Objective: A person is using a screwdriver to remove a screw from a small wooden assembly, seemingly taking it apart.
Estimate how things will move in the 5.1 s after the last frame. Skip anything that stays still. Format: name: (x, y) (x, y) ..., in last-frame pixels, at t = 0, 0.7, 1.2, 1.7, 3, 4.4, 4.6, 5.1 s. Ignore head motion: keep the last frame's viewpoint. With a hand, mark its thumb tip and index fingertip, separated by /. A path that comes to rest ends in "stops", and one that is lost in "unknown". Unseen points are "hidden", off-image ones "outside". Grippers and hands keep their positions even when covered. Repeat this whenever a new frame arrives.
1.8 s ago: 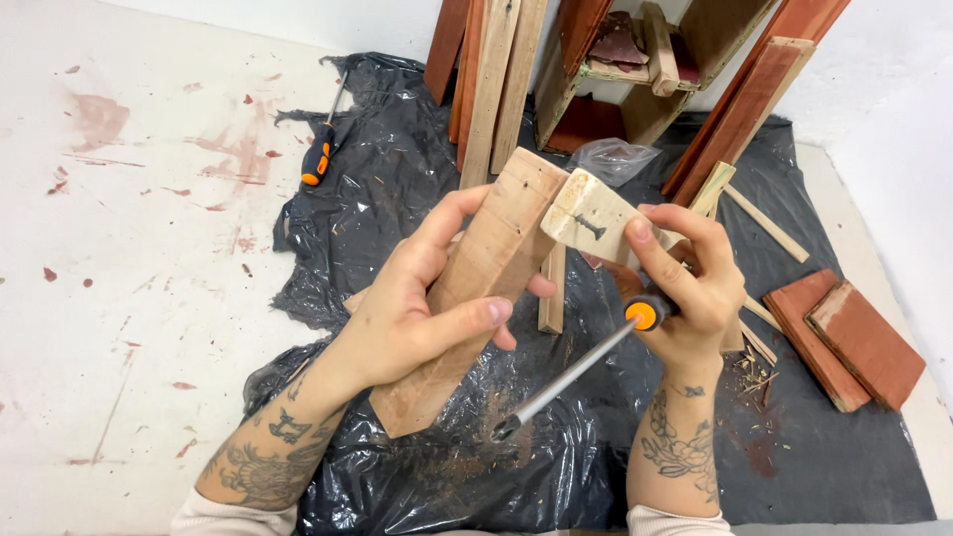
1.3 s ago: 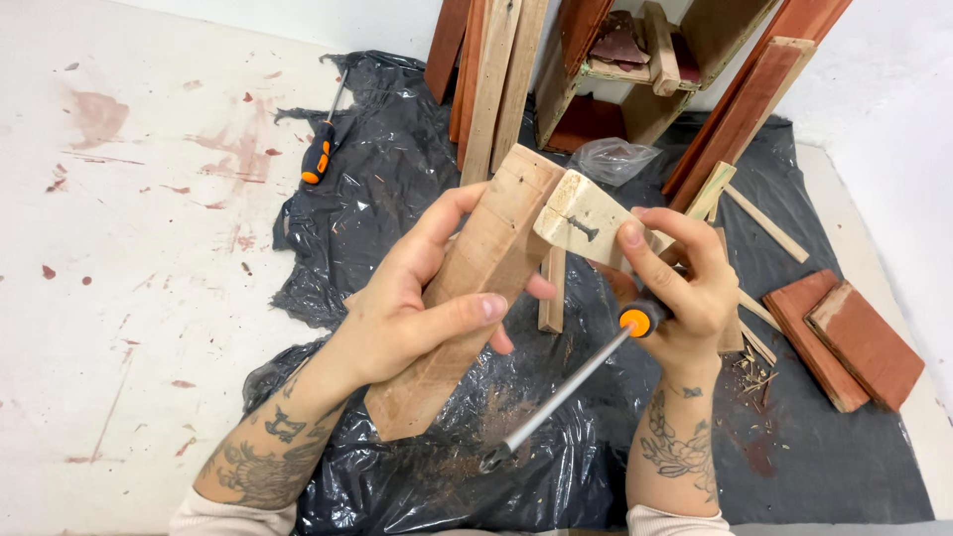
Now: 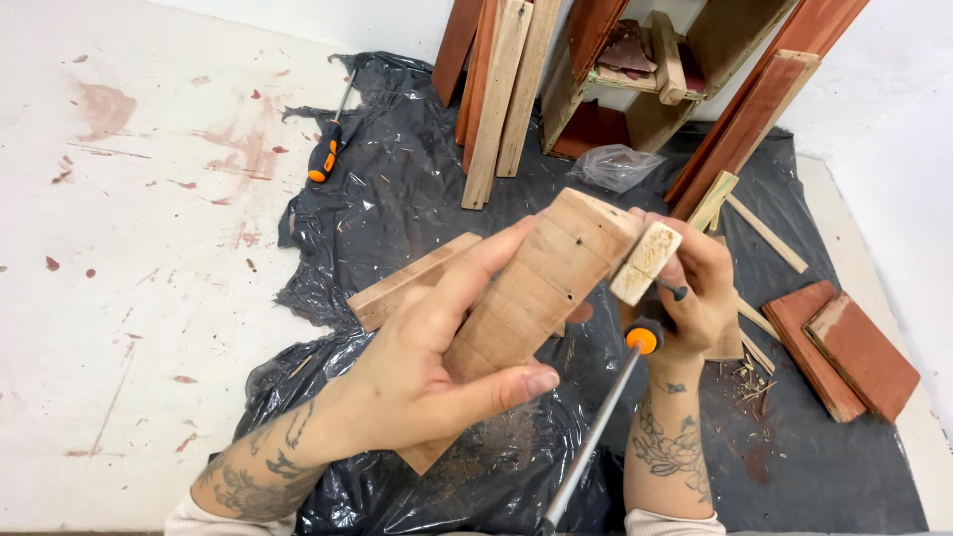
thick brown wooden block: (518, 310) (507, 303) (504, 294) (420, 179) (417, 169) (400, 177) stops
pale wooden slat: (649, 268) (633, 252) (630, 243) (626, 232) (520, 293) stops
long black and orange screwdriver: (634, 354) (630, 352) (626, 347) (635, 343) (571, 361) (569, 348) stops
black screw: (670, 287) (641, 273) (633, 258) (627, 238) (479, 311) stops
left hand: (549, 378)/(538, 221) (541, 358)/(533, 206) (518, 316)/(534, 192) (398, 151)/(448, 110) (399, 156)/(430, 108) (392, 164)/(406, 108) (395, 166)/(412, 110) (394, 158)/(444, 124)
right hand: (637, 268)/(677, 235) (634, 276)/(643, 252) (634, 269)/(645, 241) (632, 262)/(647, 236) (542, 303)/(527, 286) stops

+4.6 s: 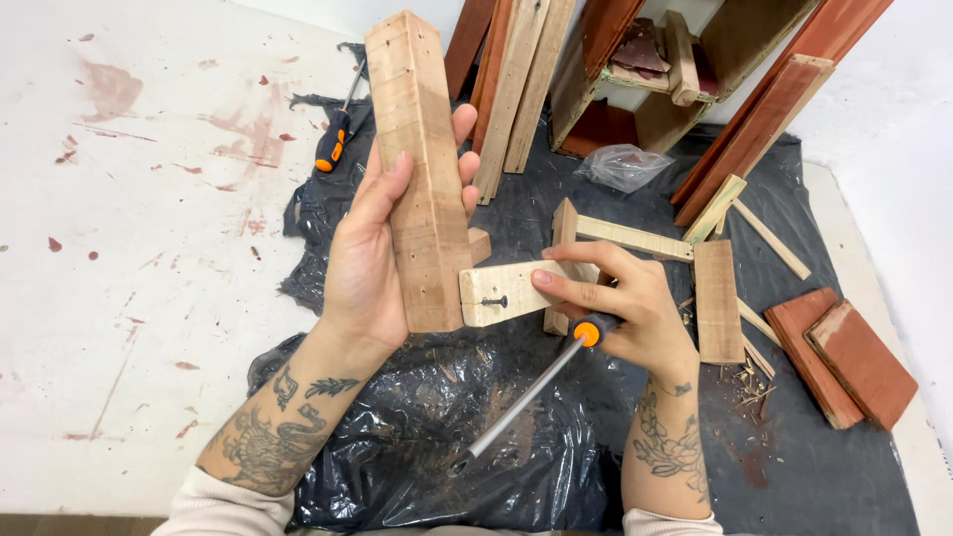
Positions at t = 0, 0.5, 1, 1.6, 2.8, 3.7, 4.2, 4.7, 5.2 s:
thick brown wooden block: (417, 173) (419, 173) (401, 156) (432, 202) (483, 150) (534, 109) (532, 107) (543, 117) (507, 122)
pale wooden slat: (530, 289) (530, 290) (637, 223) (609, 202) (631, 182) (521, 259) (523, 257) (545, 245) (533, 232)
long black and orange screwdriver: (576, 344) (575, 351) (666, 331) (605, 312) (619, 282) (534, 365) (540, 357) (551, 342) (558, 333)
black screw: (494, 301) (489, 302) (652, 211) (610, 178) (640, 140) (478, 246) (485, 250) (517, 238) (528, 197)
left hand: (410, 158)/(428, 101) (409, 149)/(460, 117) (402, 155)/(372, 110) (473, 243)/(397, 185) (358, 220)/(438, 81) (417, 180)/(462, 96) (434, 215)/(471, 95) (458, 242)/(488, 101) (520, 257)/(527, 161)
right hand: (553, 297)/(536, 282) (555, 298)/(537, 280) (625, 272)/(648, 230) (600, 246)/(630, 213) (607, 235)/(652, 193) (548, 284)/(537, 260) (559, 278)/(540, 253) (564, 270)/(563, 239) (540, 286)/(556, 233)

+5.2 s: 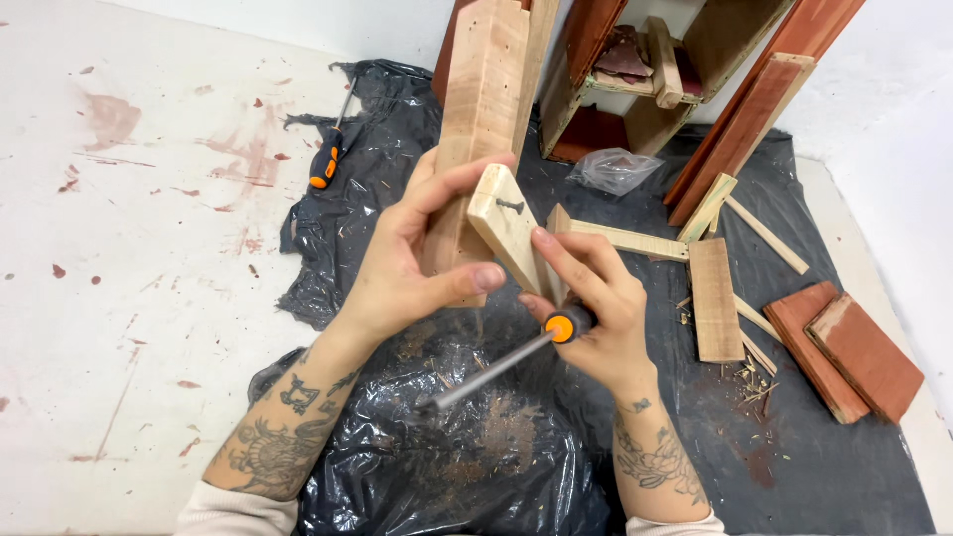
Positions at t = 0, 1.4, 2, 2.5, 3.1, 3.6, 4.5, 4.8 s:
thick brown wooden block: (479, 134) (172, 104) (137, 89) (153, 84) (112, 86) (122, 84) (182, 92) (244, 96)
pale wooden slat: (514, 238) (338, 151) (319, 145) (326, 144) (302, 136) (318, 139) (357, 153) (401, 176)
long black and orange screwdriver: (545, 337) (521, 314) (493, 304) (507, 304) (498, 305) (508, 303) (520, 294) (629, 330)
black screw: (509, 204) (313, 171) (289, 166) (308, 164) (268, 161) (271, 162) (293, 165) (284, 147)
left hand: (499, 263)/(502, 170) (319, 153)/(282, 100) (294, 147)/(261, 104) (302, 138)/(281, 100) (277, 141)/(231, 91) (291, 130)/(235, 90) (325, 149)/(266, 112) (345, 152)/(286, 119)
right hand: (526, 291)/(538, 239) (599, 385)/(566, 323) (559, 379)/(543, 318) (566, 372)/(557, 310) (559, 350)/(561, 340) (582, 347)/(580, 339) (588, 335)/(596, 301) (636, 270)/(665, 306)

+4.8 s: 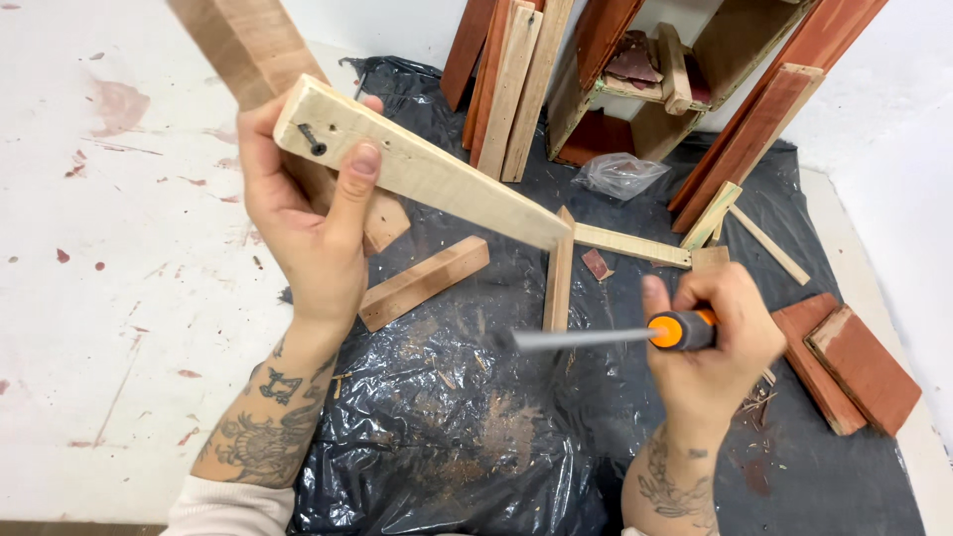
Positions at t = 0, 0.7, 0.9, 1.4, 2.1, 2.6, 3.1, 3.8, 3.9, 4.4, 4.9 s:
thick brown wooden block: (276, 86) (399, 119) (406, 114) (197, 75) (168, 76) (158, 83) (161, 81) (190, 76) (194, 79) (241, 81) (251, 83)
pale wooden slat: (424, 171) (493, 224) (490, 220) (376, 148) (366, 146) (354, 140) (355, 142) (369, 143) (367, 141) (374, 141) (376, 147)
long black and orange screwdriver: (640, 333) (580, 232) (560, 231) (581, 248) (510, 329) (525, 326) (524, 316) (536, 307) (536, 305) (540, 296) (557, 293)
black screw: (311, 138) (431, 180) (441, 185) (297, 153) (319, 168) (316, 168) (321, 170) (345, 164) (347, 159) (359, 147) (371, 156)
left hand: (371, 145)/(314, 111) (469, 193)/(438, 157) (476, 199)/(443, 159) (348, 138)/(278, 93) (346, 155)/(284, 123) (331, 144)/(281, 120) (336, 145)/(292, 124) (339, 136)/(321, 106) (343, 133)/(323, 105) (364, 134)/(332, 100) (376, 139)/(349, 109)
right hand: (649, 274)/(678, 311) (542, 283)/(539, 228) (533, 280)/(532, 229) (576, 311)/(602, 264) (578, 395)/(562, 333) (598, 395)/(569, 331) (594, 385)/(567, 323) (598, 383)/(582, 321) (590, 380)/(582, 317) (580, 368)/(585, 304) (597, 364)/(604, 303)

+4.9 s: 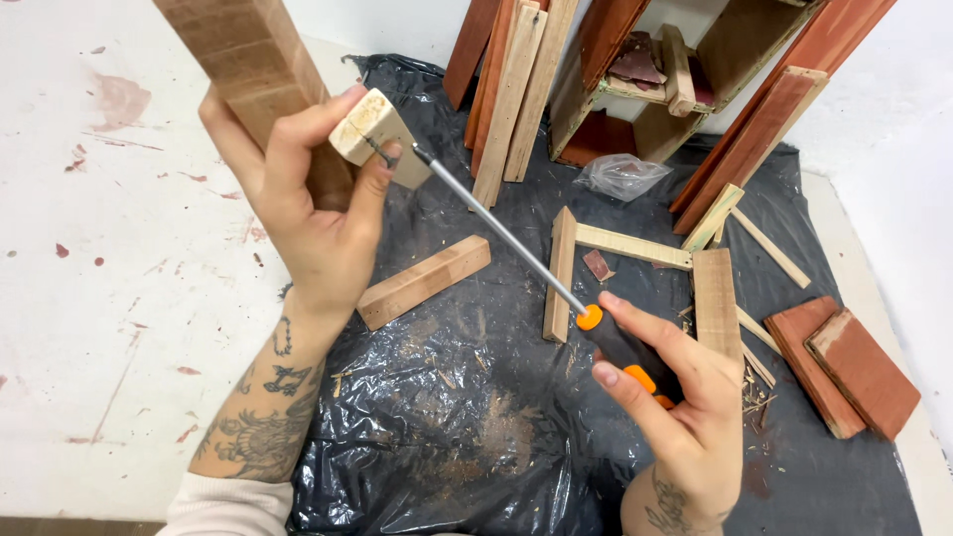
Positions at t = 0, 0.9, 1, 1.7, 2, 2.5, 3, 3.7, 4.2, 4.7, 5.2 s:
thick brown wooden block: (261, 77) (230, 73) (235, 71) (234, 70) (239, 71) (235, 70) (244, 70) (245, 64) (275, 74) (276, 75) (273, 67)
pale wooden slat: (384, 143) (359, 127) (361, 128) (361, 129) (365, 129) (361, 128) (364, 126) (376, 131) (389, 140) stops
long black and orange screwdriver: (563, 292) (538, 295) (539, 295) (534, 282) (528, 282) (526, 279) (529, 275) (539, 286) (551, 295) (550, 296) (561, 299)
black screw: (380, 152) (361, 141) (363, 140) (355, 132) (361, 133) (352, 129) (353, 125) (364, 133) (386, 142) (388, 146) (389, 152)
left hand: (385, 135)/(358, 105) (356, 124)/(332, 92) (360, 124)/(336, 91) (357, 122)/(327, 82) (360, 124)/(331, 84) (354, 122)/(325, 79) (355, 114)/(328, 77) (369, 118)/(339, 86) (388, 132)/(361, 93) (392, 135)/(364, 98) (390, 136)/(366, 100)
right hand: (603, 363)/(610, 302) (585, 373)/(579, 308) (588, 372)/(582, 307) (576, 352)/(585, 306) (594, 352)/(571, 285) (591, 349)/(571, 284) (603, 349)/(583, 286) (591, 356)/(593, 300) (582, 366)/(609, 296) (581, 358)/(605, 290) (595, 355)/(611, 310)

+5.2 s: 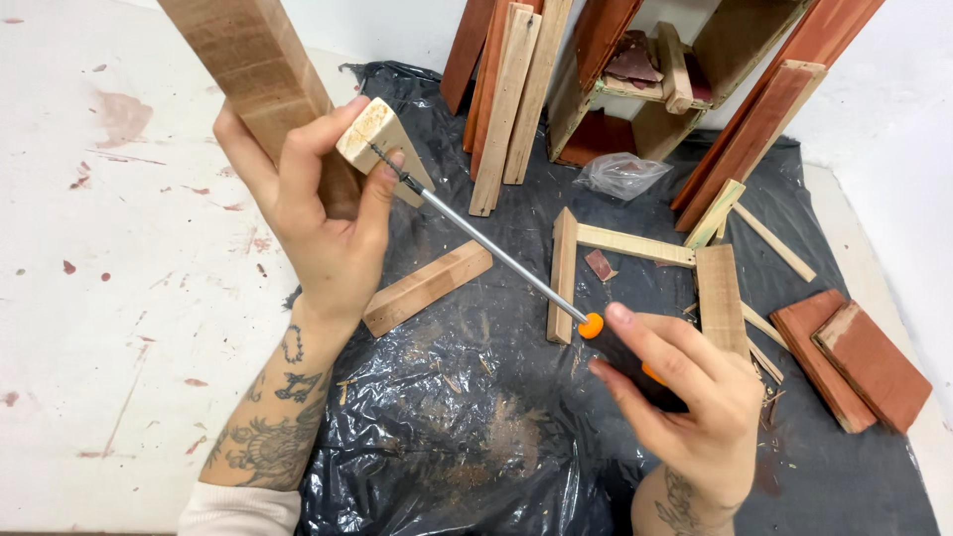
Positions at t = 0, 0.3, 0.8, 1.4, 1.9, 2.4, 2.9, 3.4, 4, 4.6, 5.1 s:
thick brown wooden block: (268, 82) (258, 72) (246, 39) (245, 34) (254, 32) (248, 27) (241, 24) (227, 28) (235, 52) (300, 123) (225, 63)
pale wooden slat: (387, 150) (393, 151) (406, 158) (406, 154) (399, 153) (395, 151) (393, 149) (389, 148) (400, 149) (426, 125) (393, 120)
long black and orange screwdriver: (561, 302) (561, 299) (570, 299) (571, 293) (557, 277) (558, 274) (559, 275) (563, 276) (571, 269) (683, 238) (572, 270)
black screw: (386, 161) (383, 161) (388, 166) (388, 161) (389, 148) (383, 141) (388, 140) (392, 138) (404, 123) (577, 21) (408, 122)
left hand: (386, 145)/(361, 111) (389, 144)/(363, 113) (397, 148)/(368, 120) (396, 143)/(367, 115) (394, 136)/(365, 105) (388, 134)/(354, 99) (386, 133)/(350, 98) (378, 129)/(342, 97) (361, 125)/(315, 118) (292, 103)/(280, 77) (337, 119)/(289, 114)
right hand: (598, 357)/(612, 312) (626, 359)/(601, 314) (631, 354)/(610, 307) (629, 342)/(618, 299) (602, 326)/(595, 277) (595, 322)/(590, 271) (594, 324)/(590, 272) (597, 321)/(592, 271) (607, 323)/(606, 268) (684, 304)/(712, 250) (606, 326)/(608, 269)

